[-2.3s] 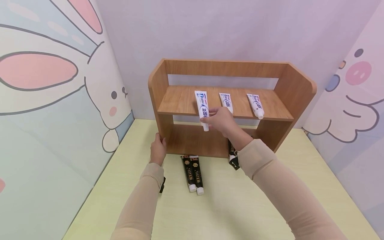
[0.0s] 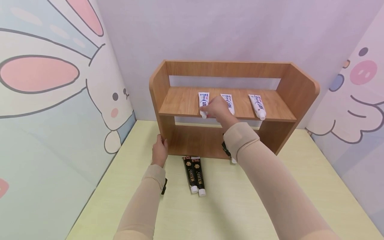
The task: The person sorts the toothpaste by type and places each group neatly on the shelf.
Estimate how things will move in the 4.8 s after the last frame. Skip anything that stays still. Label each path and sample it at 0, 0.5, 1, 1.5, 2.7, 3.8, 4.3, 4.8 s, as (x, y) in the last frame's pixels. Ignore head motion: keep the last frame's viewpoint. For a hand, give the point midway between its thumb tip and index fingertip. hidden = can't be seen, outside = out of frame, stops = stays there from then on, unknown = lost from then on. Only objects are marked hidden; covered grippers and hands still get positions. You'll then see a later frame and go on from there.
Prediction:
right hand: (203, 109) (203, 110) (204, 107) (205, 107) (205, 123) (204, 147) (202, 156) (201, 164)

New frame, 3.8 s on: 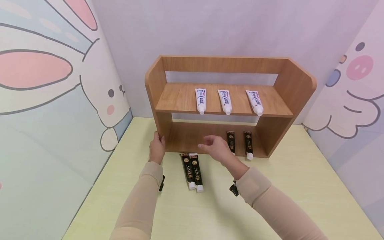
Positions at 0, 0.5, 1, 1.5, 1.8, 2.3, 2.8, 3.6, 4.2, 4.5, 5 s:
black toothpaste tube: (197, 173) (197, 173) (197, 173) (197, 173) (197, 173) (197, 172) (197, 172) (198, 174) (200, 169) (201, 167) (205, 161)
right hand: (201, 143) (200, 153) (199, 161) (197, 170) (198, 175) (198, 181) (198, 182) (200, 183) (204, 178) (205, 175) (207, 169)

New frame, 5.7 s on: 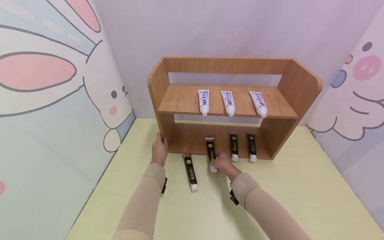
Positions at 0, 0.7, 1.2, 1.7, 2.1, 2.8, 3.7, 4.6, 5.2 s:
black toothpaste tube: (212, 154) (214, 147) stops
right hand: (214, 162) (215, 157) (217, 154) (216, 154) (215, 152) (212, 153) (200, 165) (194, 180) (193, 184)

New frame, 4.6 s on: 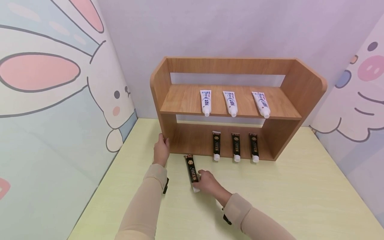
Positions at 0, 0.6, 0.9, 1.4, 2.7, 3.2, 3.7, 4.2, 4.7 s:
black toothpaste tube: (193, 173) (192, 172) (193, 173) (192, 172) (196, 163) (200, 156) (202, 151) (202, 147) (202, 146)
right hand: (195, 181) (194, 185) (195, 184) (195, 183) (199, 174) (202, 166) (203, 160) (204, 156) (201, 155)

